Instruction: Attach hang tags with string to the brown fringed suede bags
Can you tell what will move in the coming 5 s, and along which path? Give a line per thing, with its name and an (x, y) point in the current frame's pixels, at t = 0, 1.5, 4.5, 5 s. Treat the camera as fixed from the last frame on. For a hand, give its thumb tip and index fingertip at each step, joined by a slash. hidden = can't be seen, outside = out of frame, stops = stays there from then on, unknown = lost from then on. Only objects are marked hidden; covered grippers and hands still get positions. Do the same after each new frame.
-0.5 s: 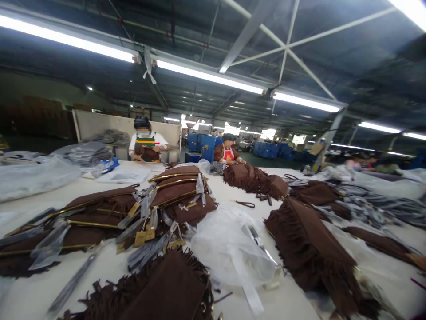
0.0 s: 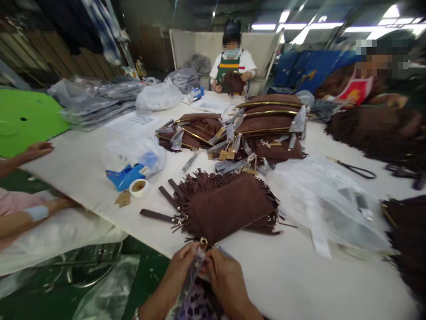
brown fringed suede bag: (228, 206) (229, 205) (235, 201) (235, 201)
left hand: (199, 245)/(204, 244) (191, 237)/(197, 248) unknown
right hand: (209, 260)/(204, 263) (210, 245)/(206, 248) (402, 239)/(401, 251) (406, 249)/(401, 255)

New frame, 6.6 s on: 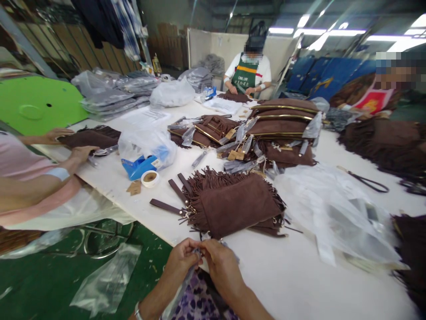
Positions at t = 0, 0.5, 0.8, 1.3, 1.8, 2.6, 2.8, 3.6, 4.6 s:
clear plastic strap sleeve: (186, 280) (190, 281) (190, 280) (188, 280) (196, 264) (197, 265) (196, 267) (203, 248) (207, 250)
left hand: (203, 255)/(203, 249) (204, 243)/(202, 252) (203, 243)/(203, 252) (204, 249)/(203, 250) (200, 244)/(202, 253) (201, 244)/(202, 253) (202, 244)/(203, 253) (200, 249)/(204, 250) (208, 251)/(205, 255)
right hand: (208, 250)/(200, 252) (210, 253)/(203, 254) (209, 254)/(203, 253) (206, 255)/(198, 243) (211, 250)/(209, 240) (208, 251)/(207, 259) (209, 251)/(207, 259) (207, 249)/(207, 259) (212, 244)/(208, 256)

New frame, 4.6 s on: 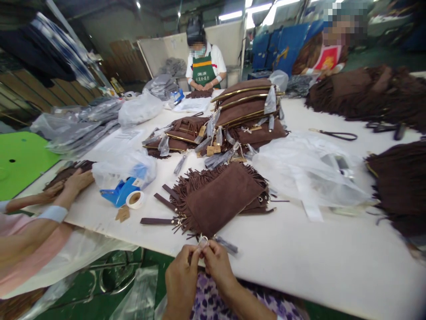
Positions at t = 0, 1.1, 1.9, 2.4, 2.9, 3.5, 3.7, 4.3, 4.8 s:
brown fringed suede bag: (223, 197) (224, 198) (217, 204) (217, 209) (217, 216) (216, 218) (218, 215) stops
clear plastic strap sleeve: (200, 249) (189, 280) (204, 251) hidden hidden (197, 319) (201, 309) (190, 313) (189, 307)
left hand: (199, 250)/(200, 254) (201, 249)/(201, 254) (221, 252)/(222, 257) unknown

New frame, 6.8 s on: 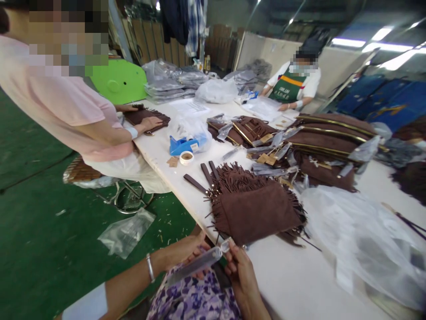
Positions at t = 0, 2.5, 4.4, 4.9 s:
left hand: (206, 229)/(214, 254) (226, 196)/(223, 195) unknown
right hand: (233, 242)/(232, 253) (275, 199)/(280, 192) unknown

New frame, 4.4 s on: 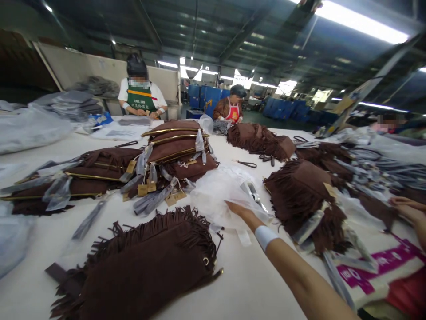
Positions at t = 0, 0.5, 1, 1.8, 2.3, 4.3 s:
clear plastic strap sleeve: hidden hidden (237, 211) outside outside hidden

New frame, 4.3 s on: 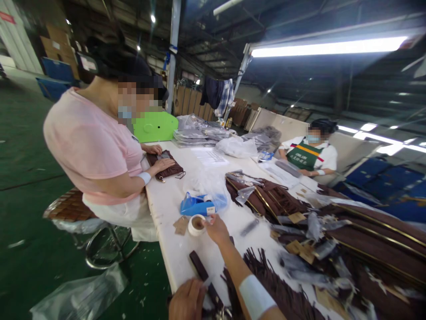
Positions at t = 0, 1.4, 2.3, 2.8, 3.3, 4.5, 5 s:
left hand: (202, 285)/(203, 287) outside outside outside outside outside outside
right hand: (207, 220)/(211, 216) outside outside outside outside outside outside

